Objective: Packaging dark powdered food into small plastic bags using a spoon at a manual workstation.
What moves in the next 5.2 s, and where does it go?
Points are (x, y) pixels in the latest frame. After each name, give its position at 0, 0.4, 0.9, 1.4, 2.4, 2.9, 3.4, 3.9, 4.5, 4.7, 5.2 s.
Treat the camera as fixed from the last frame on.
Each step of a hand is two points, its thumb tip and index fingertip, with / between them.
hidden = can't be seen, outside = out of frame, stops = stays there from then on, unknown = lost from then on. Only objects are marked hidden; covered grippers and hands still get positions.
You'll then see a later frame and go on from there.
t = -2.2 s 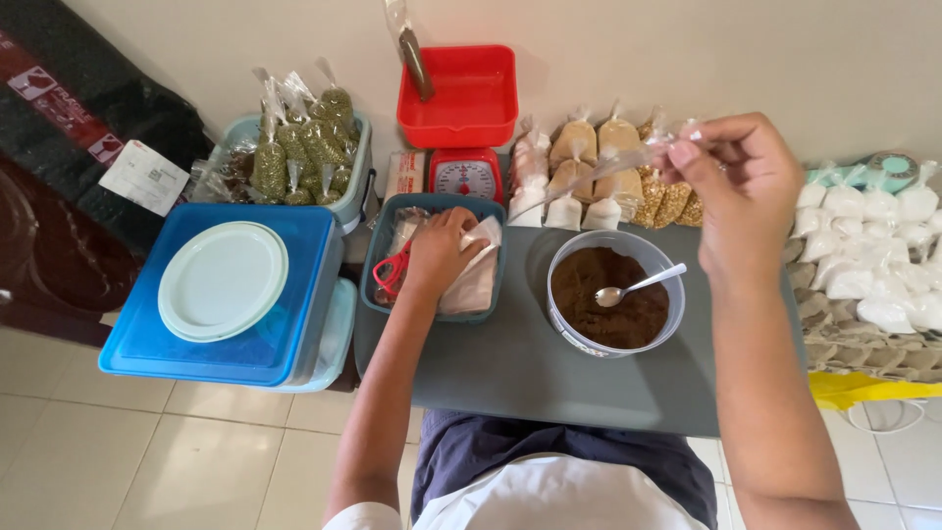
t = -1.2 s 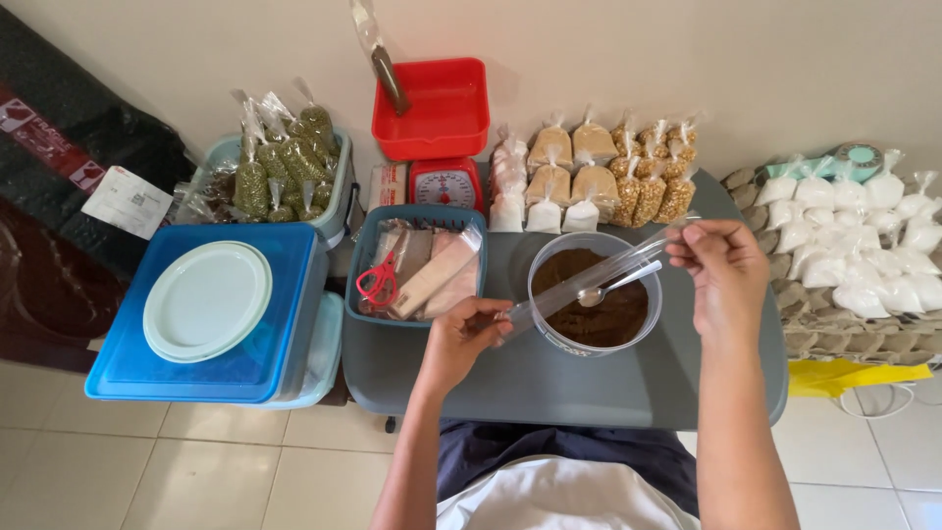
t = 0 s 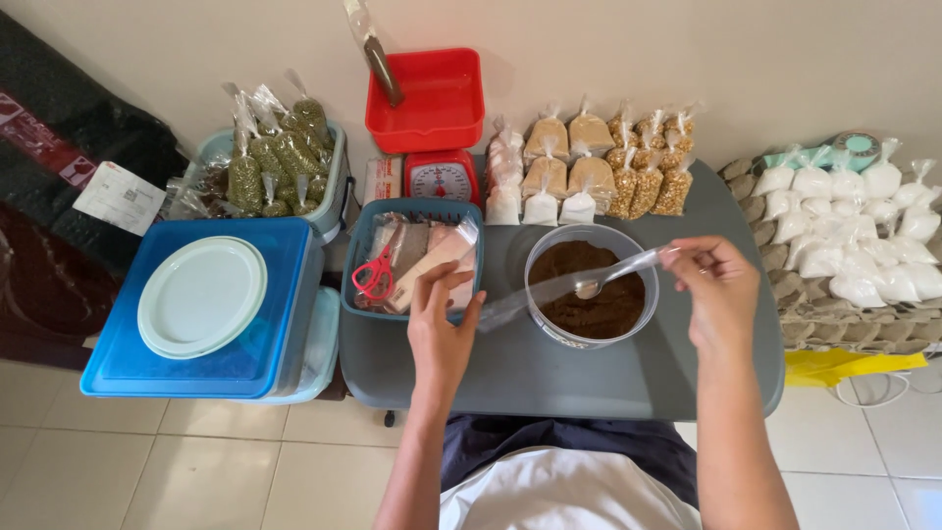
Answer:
narrow clear plastic bag: (574, 286) (539, 304) (508, 295) (510, 310) (512, 307) (512, 312) (514, 311) (515, 311) (519, 309) (516, 313) (519, 321)
metal spoon: (612, 275) (612, 275) (612, 275) (613, 273) (599, 257) (625, 276) (610, 281) (618, 276) (614, 259) stops
left hand: (482, 294)/(469, 276) (569, 303)/(559, 280) (533, 268)/(517, 258) (539, 282)/(532, 271) (535, 285)/(524, 278) (538, 289)/(527, 281) (538, 289)/(536, 281) (539, 291)/(535, 283) (540, 295)/(533, 288) (542, 293)/(535, 284) (541, 291)/(544, 277)
right hand: (665, 252)/(678, 242) (570, 294)/(574, 278) (646, 246)/(664, 230) (612, 271)/(610, 262) (627, 258)/(617, 257) (652, 256)/(641, 263) (634, 265)/(620, 270) (663, 257)/(642, 264) (678, 237)/(653, 246) stops

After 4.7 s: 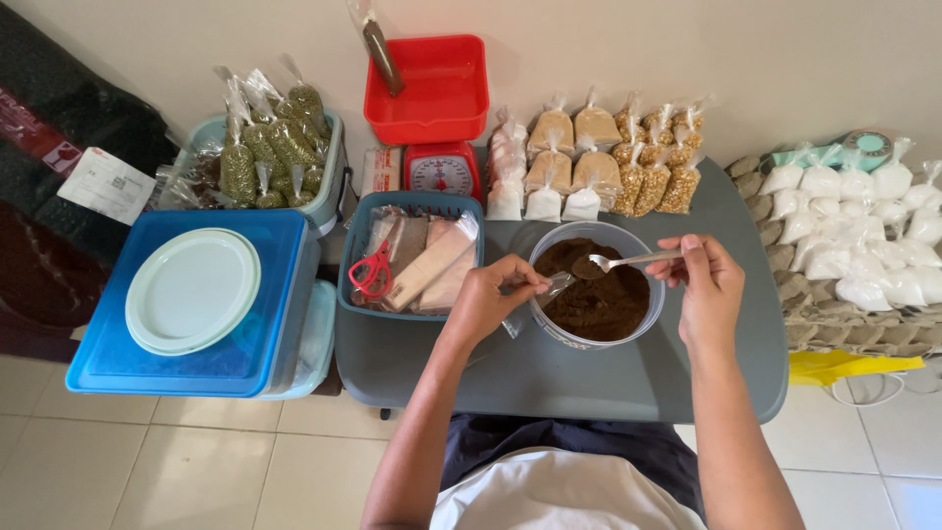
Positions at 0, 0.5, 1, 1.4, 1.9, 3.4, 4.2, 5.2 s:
narrow clear plastic bag: (520, 314) (523, 322) (524, 322) (526, 322) (528, 318) (539, 288) stops
metal spoon: (624, 262) (629, 262) (622, 268) (612, 271) (593, 268) (618, 281) (645, 259) (606, 264)
left hand: (546, 293)/(540, 284) (546, 291)/(549, 277) (546, 290)/(550, 278) (549, 292)/(552, 279) (550, 283)/(551, 272) (549, 269)/(549, 263) (553, 274)/(553, 269) (559, 275)/(557, 272)
right hand: (691, 237)/(664, 246) (694, 240)/(668, 248) (687, 242)/(661, 250) (666, 239)/(643, 250) (619, 243)/(604, 250) (634, 266)/(621, 274) (709, 238)/(684, 243) (648, 233)/(628, 243)

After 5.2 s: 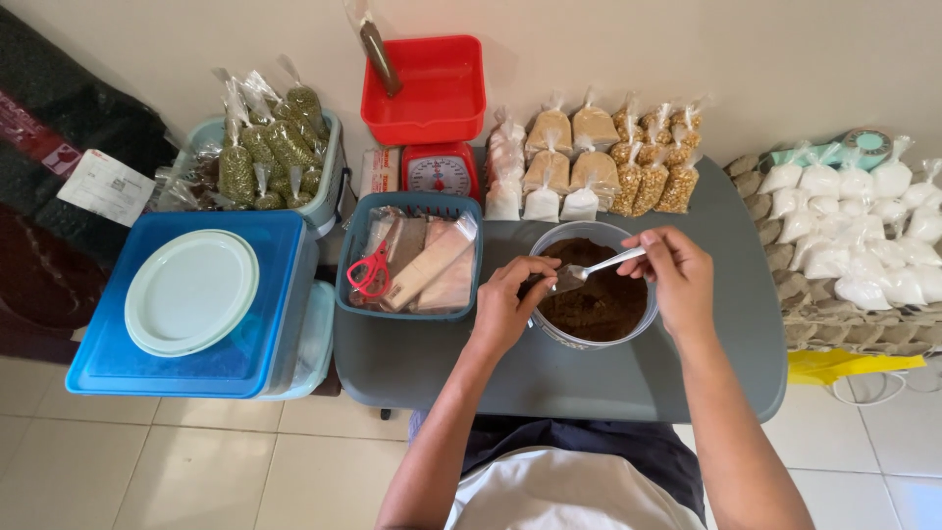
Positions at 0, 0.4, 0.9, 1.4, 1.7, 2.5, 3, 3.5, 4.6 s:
narrow clear plastic bag: (542, 291) (545, 282) (542, 280) (542, 284) (543, 283) (544, 285) (544, 288) (546, 290) (521, 270)
metal spoon: (603, 265) (592, 262) (637, 245) (608, 266) (614, 275) (638, 264) (628, 257) (609, 263) (636, 246)
left hand: (556, 277)/(554, 273) (552, 271)/(551, 270) (541, 268)/(544, 266) (544, 271)/(543, 268) (547, 274)/(546, 271) (549, 276)/(548, 274) (551, 278)/(549, 276) (554, 279)/(554, 278) (526, 265)/(528, 264)
right hand: (645, 234)/(626, 244) (631, 252)/(613, 256) (691, 227)/(667, 233) (629, 255)/(621, 259) (620, 259)/(615, 264) (693, 242)/(670, 250) (685, 229)/(662, 240) (658, 231)/(636, 243) (701, 235)/(675, 242)

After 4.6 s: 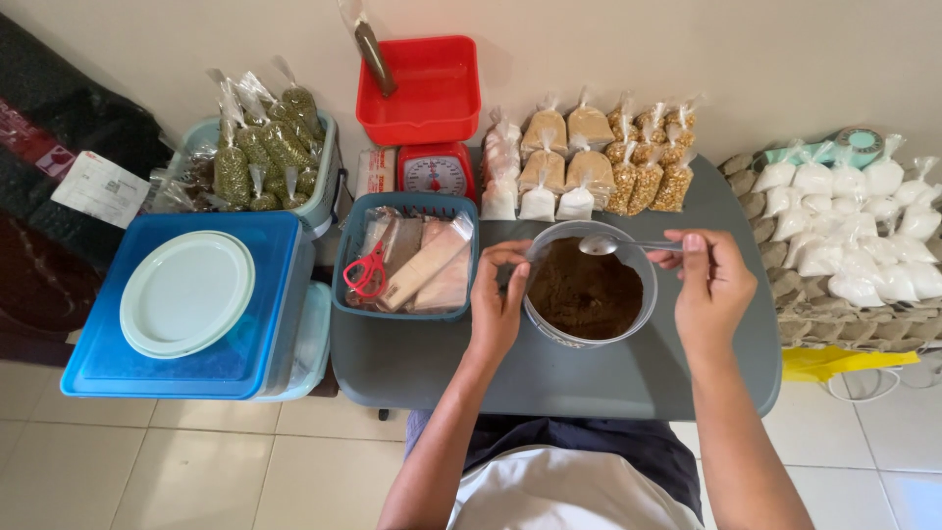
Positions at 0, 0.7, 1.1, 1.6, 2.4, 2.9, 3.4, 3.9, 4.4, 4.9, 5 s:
narrow clear plastic bag: (517, 269) (537, 276) (537, 276) (540, 280) (542, 285) (541, 277) (531, 270) (472, 270) (507, 270) (544, 288) (544, 288)
metal spoon: (631, 244) (614, 287) (609, 283) (629, 268) (606, 260) (588, 264) (587, 251) (642, 237) (622, 255) (611, 267) (608, 272)
left hand: (522, 263)/(524, 263) (538, 269)/(535, 271) (538, 271)/(535, 270) (544, 275)/(541, 276) (545, 276)/(545, 276) (547, 272)/(546, 272) (533, 264)/(533, 263) (454, 253)/(458, 247) (504, 253)/(503, 253) (559, 274)/(558, 275) (558, 278)/(556, 277)
right hand: (695, 232)/(670, 240) (630, 265)/(623, 276) (644, 258)/(628, 266) (687, 244)/(665, 252) (656, 228)/(635, 239) (615, 243)/(599, 251) (641, 261)/(617, 256) (724, 232)/(695, 233) (661, 242)/(644, 246) (629, 256)/(626, 261) (624, 259)/(622, 266)

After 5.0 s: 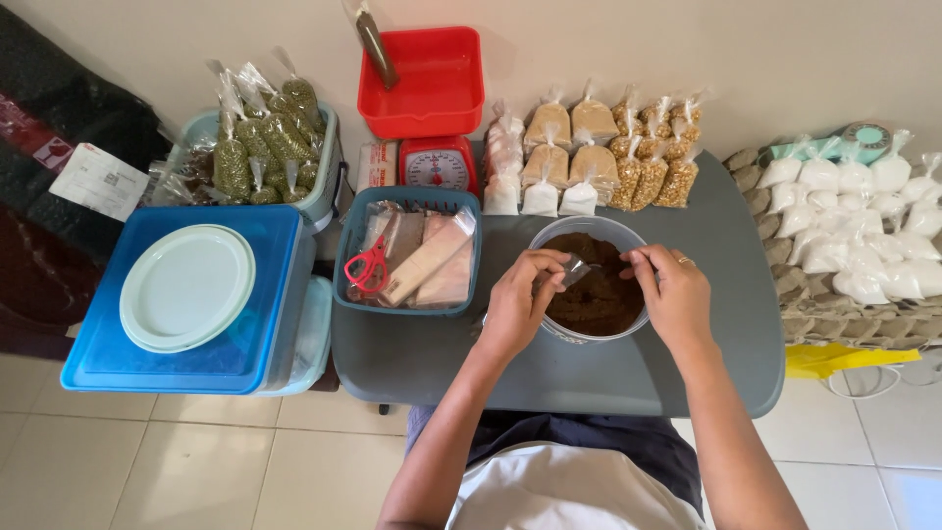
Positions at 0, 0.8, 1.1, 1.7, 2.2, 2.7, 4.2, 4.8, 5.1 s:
metal spoon: (612, 266) (606, 272) (609, 271) (652, 251) (640, 253) (634, 255) (641, 256) (616, 288) (617, 288)
left hand: (562, 273)/(560, 272) (547, 272)/(548, 270) (549, 272)/(548, 271) (556, 277)/(560, 273) (558, 277)/(558, 273) (560, 278)/(560, 274) (541, 268)/(542, 264) stops
right hand: (629, 254)/(626, 261) (638, 247)/(623, 255) (644, 245)/(628, 254) (722, 223)/(701, 235) (706, 224)/(682, 236) (694, 223)/(672, 237) (698, 237)/(674, 248) (640, 269)/(630, 281) (642, 266)/(631, 276)

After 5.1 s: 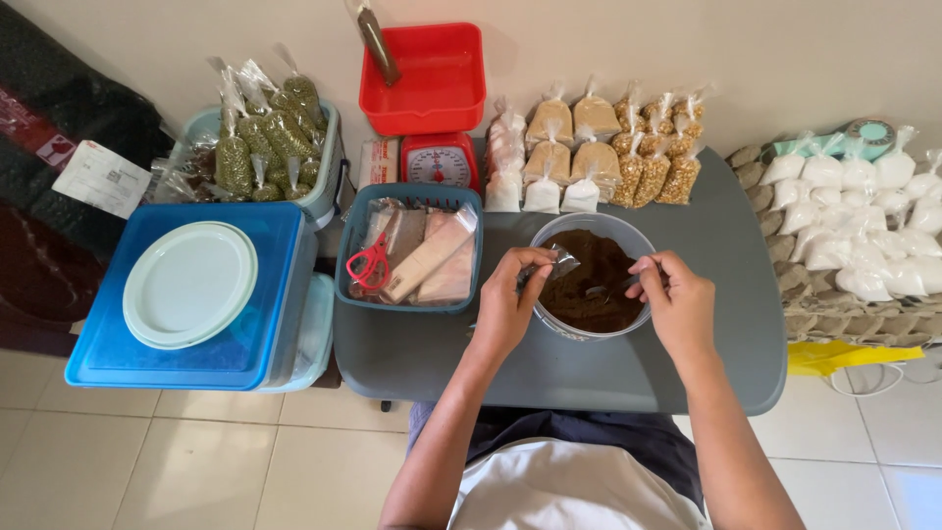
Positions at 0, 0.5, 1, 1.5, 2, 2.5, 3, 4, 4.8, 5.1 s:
metal spoon: (618, 286) (625, 282) (650, 250) (627, 252) (600, 255) (587, 246) (627, 234) (621, 289) stops
right hand: (644, 263)/(632, 274) (671, 250)/(651, 264) (720, 222)/(692, 234) (691, 218)/(668, 233) (641, 219)/(622, 234) (613, 242)/(602, 248) (701, 217)/(672, 226) (646, 269)/(632, 282) (663, 260)/(649, 272) (663, 259)/(649, 270)

